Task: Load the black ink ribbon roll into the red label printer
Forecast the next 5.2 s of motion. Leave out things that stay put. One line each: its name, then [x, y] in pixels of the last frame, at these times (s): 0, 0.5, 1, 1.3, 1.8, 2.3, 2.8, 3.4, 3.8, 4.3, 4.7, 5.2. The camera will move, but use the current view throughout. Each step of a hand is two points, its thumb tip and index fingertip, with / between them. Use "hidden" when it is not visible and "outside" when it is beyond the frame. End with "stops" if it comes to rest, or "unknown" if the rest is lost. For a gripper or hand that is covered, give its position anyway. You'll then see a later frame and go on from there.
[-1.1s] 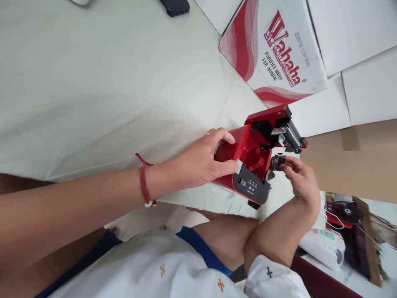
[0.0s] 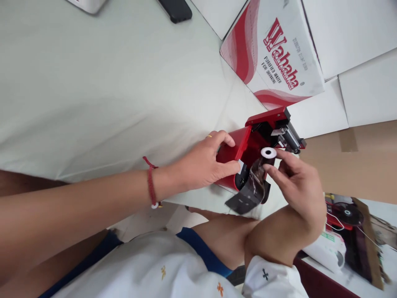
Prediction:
black ink ribbon roll with narrow-hole core: [266, 161] [252, 158] [249, 157] [250, 162] [251, 173] [253, 186] [251, 159] [252, 158] [253, 157] [256, 156] [293, 183] [272, 177]
left hand: [239, 165]/[234, 149] [239, 165]/[235, 149] [240, 165]/[234, 150] [240, 163]/[242, 141] [237, 166]/[252, 166] [241, 166]/[243, 126] [240, 167]/[243, 141] [241, 166]/[237, 147] [240, 166]/[236, 148] [241, 166]/[235, 154] stops
right hand: [266, 165]/[266, 154] [254, 153]/[251, 142] [286, 161]/[299, 131] [277, 184]/[268, 172] [267, 180]/[259, 175] [272, 212]/[254, 202] [262, 158]/[256, 152] [250, 159]/[250, 149] [251, 158]/[250, 147] [254, 159]/[256, 152] [295, 190]/[296, 178] [272, 170]/[273, 166]

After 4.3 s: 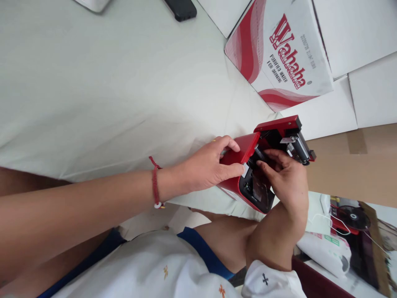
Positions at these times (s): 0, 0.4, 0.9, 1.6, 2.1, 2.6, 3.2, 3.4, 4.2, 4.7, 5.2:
black ink ribbon roll with wide-hole core: hidden hidden hidden [284, 175] [257, 168] [254, 165] [260, 189] [262, 191] [258, 192] stops
black ink ribbon roll with narrow-hole core: [261, 157] [300, 186] [277, 179] stops
left hand: [245, 168]/[239, 154] [246, 169]/[239, 156] [245, 168]/[238, 155] [245, 168]/[237, 157] [244, 168]/[238, 157] [244, 167]/[238, 157] [252, 209]/[254, 210] [253, 211]/[255, 213] [255, 204]/[262, 210] [245, 168]/[254, 132] [243, 169]/[251, 132]
right hand: [258, 160]/[260, 153] [301, 193]/[302, 181] [276, 172]/[277, 167] [283, 182]/[282, 168] [256, 160]/[254, 149] [305, 164]/[326, 137] [298, 172]/[300, 154] [297, 180]/[296, 163] [277, 183]/[267, 175] [276, 214]/[261, 197] [270, 210]/[257, 193]

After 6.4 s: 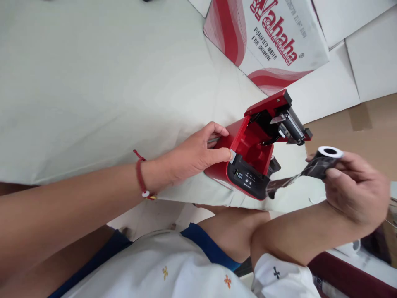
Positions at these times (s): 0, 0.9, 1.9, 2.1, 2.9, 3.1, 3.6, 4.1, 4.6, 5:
red label printer: [248, 153] [242, 139] [236, 130] [235, 132] [236, 130] [235, 128] [237, 130] [236, 127] [234, 125] [241, 121]
black ink ribbon roll with wide-hole core: [325, 161] hidden [246, 180] stops
black ink ribbon roll with narrow-hole core: [270, 163] [270, 163] [270, 163] [270, 163] [254, 132] [239, 122] [235, 130] [234, 129] [239, 151] [244, 166]
left hand: [234, 154]/[230, 139] [233, 146]/[241, 116] [228, 130]/[245, 101] [226, 129]/[236, 103] [220, 132]/[231, 107] [215, 167]/[248, 150] [237, 171]/[250, 170] [241, 185]/[250, 184] [244, 189]/[249, 189] [227, 154]/[256, 141]
right hand: [322, 165]/[326, 152] [258, 133]/[254, 127] [272, 125]/[266, 124] [278, 157]/[279, 152] [252, 136]/[249, 118] [239, 127]/[235, 109] [286, 104]/[277, 89] [269, 118]/[284, 86] [258, 136]/[251, 126] [263, 149]/[244, 133]

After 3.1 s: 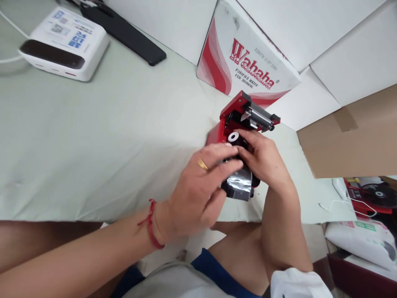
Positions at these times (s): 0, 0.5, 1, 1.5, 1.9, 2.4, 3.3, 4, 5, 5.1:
black ink ribbon roll with narrow-hole core: [234, 142] [231, 152] [231, 150] [238, 168] [242, 182] [242, 182] [232, 147] [233, 147] [281, 163] [275, 182]
left hand: [220, 185]/[244, 168] [238, 186]/[249, 184] [243, 198]/[251, 196] [246, 201]/[252, 200] [227, 174]/[249, 160] [219, 151]/[236, 147] [216, 155]/[236, 111] [219, 158]/[231, 146] stops
right hand: [236, 147]/[230, 132] [267, 128]/[259, 117] [257, 139]/[264, 113] [251, 153]/[244, 146] [258, 164]/[240, 152] [260, 160]/[241, 154] [250, 186]/[232, 181] [238, 150]/[228, 145] [288, 170]/[284, 159] [281, 180]/[277, 172]

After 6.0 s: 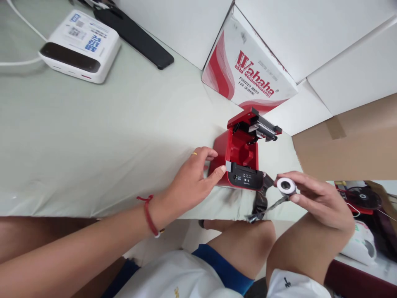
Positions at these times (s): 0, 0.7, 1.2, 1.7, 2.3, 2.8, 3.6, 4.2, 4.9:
black ink ribbon roll with wide-hole core: [286, 187] [240, 159] [237, 158] [245, 174] [246, 180] [239, 157] [285, 166] [236, 203] [236, 203]
black ink ribbon roll with narrow-hole core: [261, 199] [261, 199] [261, 199] [261, 199] [261, 199] [261, 199] [261, 199] [267, 181] [267, 169]
left hand: [222, 165]/[217, 157] [226, 191]/[242, 186] [230, 193]/[244, 190] [234, 191]/[245, 190] [212, 162]/[225, 173] [209, 170]/[225, 175] [208, 169]/[227, 163] [209, 169]/[227, 162] [211, 167]/[232, 157]
right hand: [287, 195]/[276, 178] [240, 152]/[231, 148] [259, 150]/[257, 134] [257, 165]/[244, 160] [257, 188]/[247, 179] [261, 165]/[253, 159] [289, 172]/[285, 164] [266, 179]/[264, 172] [270, 175]/[261, 161]

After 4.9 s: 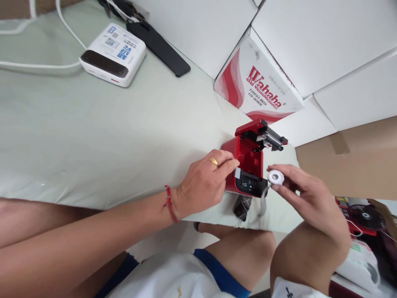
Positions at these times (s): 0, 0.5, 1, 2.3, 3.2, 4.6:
black ink ribbon roll with wide-hole core: [242, 208] [242, 208] [242, 208] [242, 208] [242, 208] [250, 210]
black ink ribbon roll with narrow-hole core: [275, 179] [247, 163] [244, 164] [253, 188] [244, 165] [261, 216]
left hand: [219, 172]/[239, 164] [222, 172]/[236, 172] [221, 174]/[238, 170] [236, 170]/[230, 141] [235, 171]/[230, 151] [219, 168]/[223, 166]
right hand: [275, 185]/[267, 170] [246, 161]/[239, 155] [265, 147]/[272, 126] [261, 200]/[249, 192] [258, 163]/[249, 156] [258, 196]/[253, 194]

